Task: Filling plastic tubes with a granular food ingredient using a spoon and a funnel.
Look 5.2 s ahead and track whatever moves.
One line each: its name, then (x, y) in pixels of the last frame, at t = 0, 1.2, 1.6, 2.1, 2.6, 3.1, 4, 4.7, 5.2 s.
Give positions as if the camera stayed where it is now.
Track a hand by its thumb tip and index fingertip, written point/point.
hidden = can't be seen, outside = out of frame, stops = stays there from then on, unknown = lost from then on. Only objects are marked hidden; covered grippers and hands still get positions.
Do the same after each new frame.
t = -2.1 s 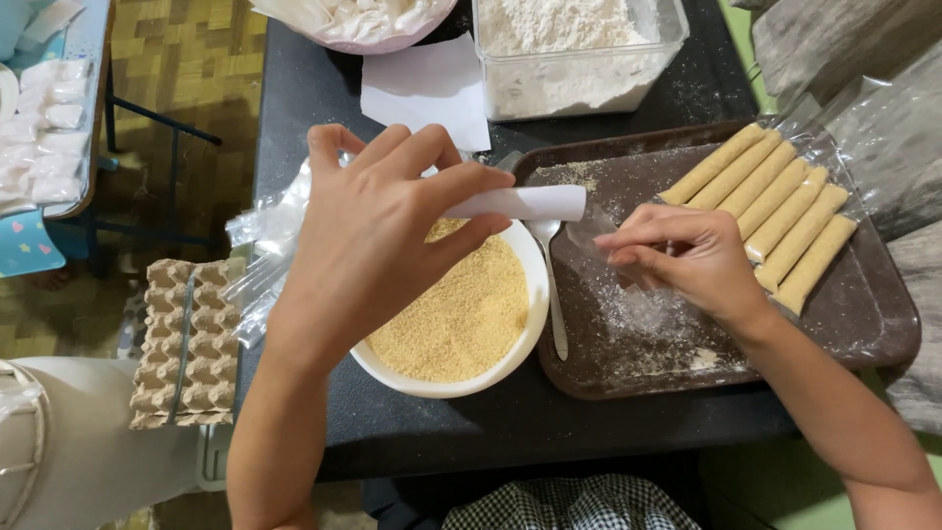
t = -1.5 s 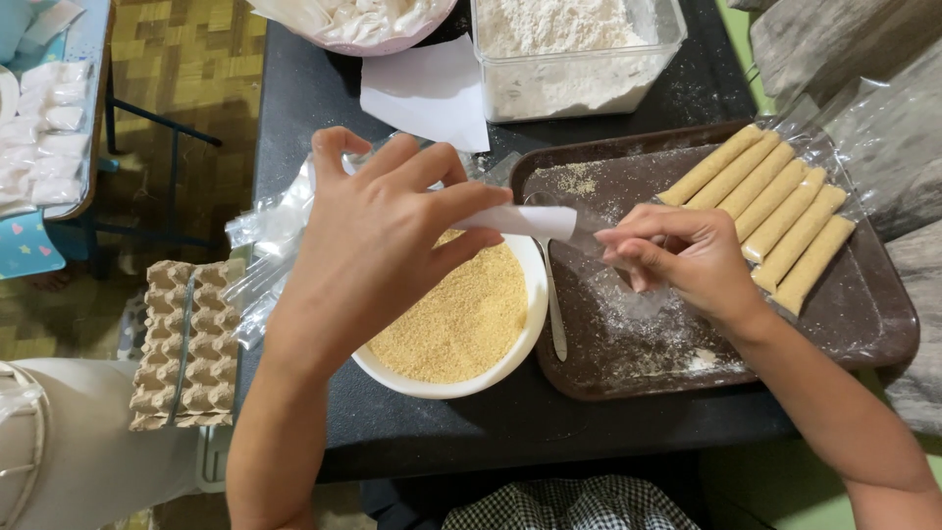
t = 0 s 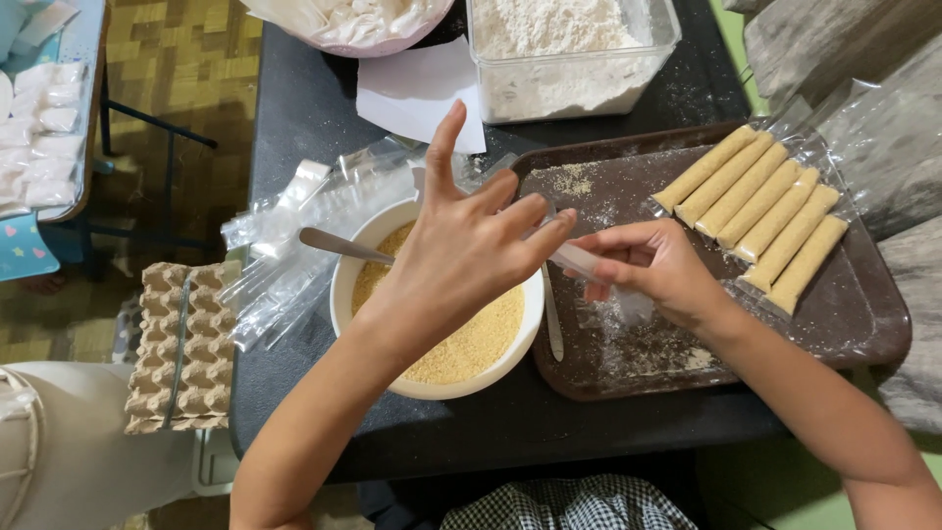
white paper funnel: (559, 253) (503, 267) (508, 287) (500, 286) (508, 298) (515, 291) (511, 235) (519, 226) (463, 207)
clear plastic tube bag: (621, 291) (588, 307) (586, 312) (607, 332) (588, 344) (601, 334) (603, 309) (609, 309) (606, 289)
metal spoon: (368, 255) (368, 255) (368, 255) (368, 255) (368, 255) (368, 255) (392, 267) (365, 260) (362, 273)
left hand: (521, 238)/(571, 212) (493, 284)/(485, 256) (500, 311)/(491, 276) (491, 320)/(485, 272) (517, 306)/(485, 289) (514, 297)/(490, 278) (388, 280)/(363, 262) (334, 260)/(338, 260) (322, 260)/(325, 271)
right hand: (592, 276)/(571, 247) (563, 283)/(547, 272) (553, 321)/(541, 285) (556, 301)/(538, 311) (532, 296)/(515, 306) (521, 310)/(521, 309) (553, 260)/(565, 289) (556, 254)/(548, 269) (513, 238)/(502, 255)

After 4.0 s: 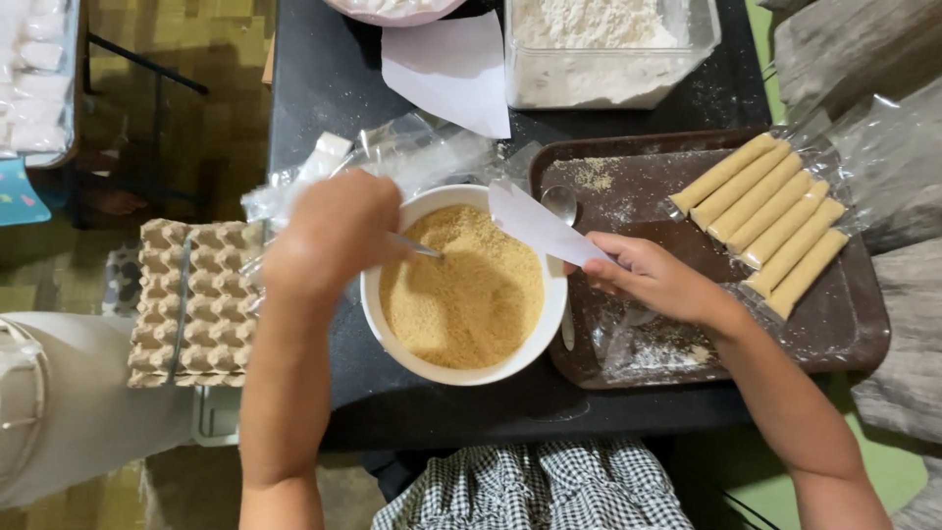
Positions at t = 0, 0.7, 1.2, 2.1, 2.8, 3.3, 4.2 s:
white paper funnel: (542, 228) (549, 219) (498, 199) (493, 246) (488, 241) (488, 242) (501, 235)
clear plastic tube bag: (624, 306) (629, 305) (632, 290) (604, 300) (602, 300) (608, 299) (598, 296)
metal spoon: (417, 247) (398, 244) (399, 258) (415, 252) (416, 252) (392, 272) (396, 278)
left hand: (416, 262)/(391, 242) (374, 245)/(376, 244) (367, 247)/(368, 256) (382, 247)/(374, 242) (386, 248)/(385, 242) (342, 271)/(348, 257) (359, 274)/(355, 268)
right hand: (581, 257)/(588, 283) (584, 251)/(571, 261) (548, 235)/(531, 247) (538, 282)/(545, 275) (535, 274)/(497, 240) (534, 277)/(522, 275) (541, 275)/(509, 246)

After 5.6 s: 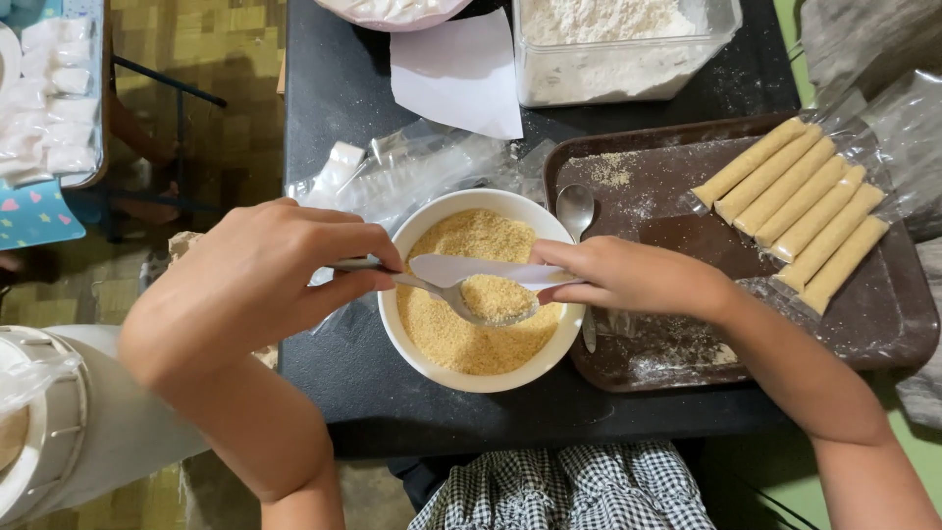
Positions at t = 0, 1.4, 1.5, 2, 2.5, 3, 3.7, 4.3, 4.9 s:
white paper funnel: (493, 271) (490, 263) (491, 258) (507, 232) (523, 222) (560, 202) (844, 124) outside (552, 209)
clear plastic tube bag: (618, 315) (613, 312) (613, 312) (606, 303) (603, 299) (606, 294) (694, 268) (741, 257) (662, 285)
metal spoon: (428, 287) (408, 288) (410, 292) (407, 296) (412, 266) (418, 261) (411, 256) (411, 253) (413, 246)
left hand: (385, 279)/(391, 272) (361, 297)/(368, 277) (363, 303)/(366, 282) (366, 297)/(372, 286) (381, 265)/(376, 267) (387, 265)/(389, 262) (378, 255)/(380, 255) (379, 256)/(377, 253) (370, 236)/(393, 243)
right hand: (548, 300)/(546, 291) (546, 293)/(546, 287) (543, 291)/(516, 266) (543, 278)/(525, 251) (553, 272)/(536, 252) (576, 268)/(567, 248) (738, 248)/(714, 222) (864, 202)/(854, 172) (604, 258)/(596, 241)

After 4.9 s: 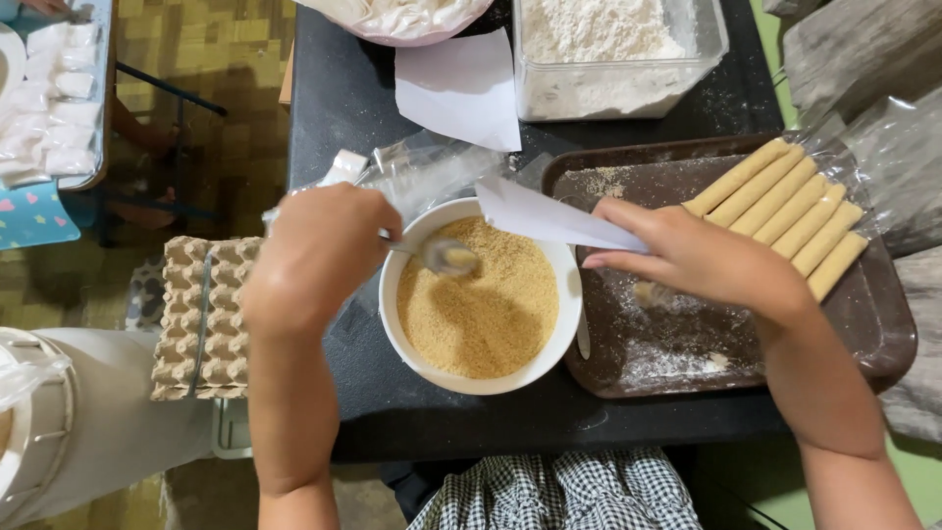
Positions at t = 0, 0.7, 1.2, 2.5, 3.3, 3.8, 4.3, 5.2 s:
white paper funnel: (551, 218) (515, 238) (505, 261) (501, 253) (503, 238) (516, 232) (559, 208) (906, 161)
clear plastic tube bag: (655, 291) (620, 301) (609, 310) (608, 308) (608, 305) (608, 302) (611, 295) (683, 262)
metal spoon: (417, 250) (443, 295) (415, 281) (421, 265) (419, 294) (413, 259) (406, 237) (456, 266)
left hand: (375, 239)/(397, 247) (419, 293)/(436, 288) (373, 279)/(391, 272) (374, 267)/(404, 252) (379, 295)/(399, 287) (379, 261)/(389, 258) (364, 232)/(380, 239) (416, 265)/(427, 278)
right hand: (600, 265)/(593, 249) (562, 274)/(554, 250) (548, 295)/(553, 288) (548, 288)/(523, 274) (538, 281)/(529, 271) (542, 277)/(526, 254) (564, 262)/(571, 267) (800, 203)/(774, 203)

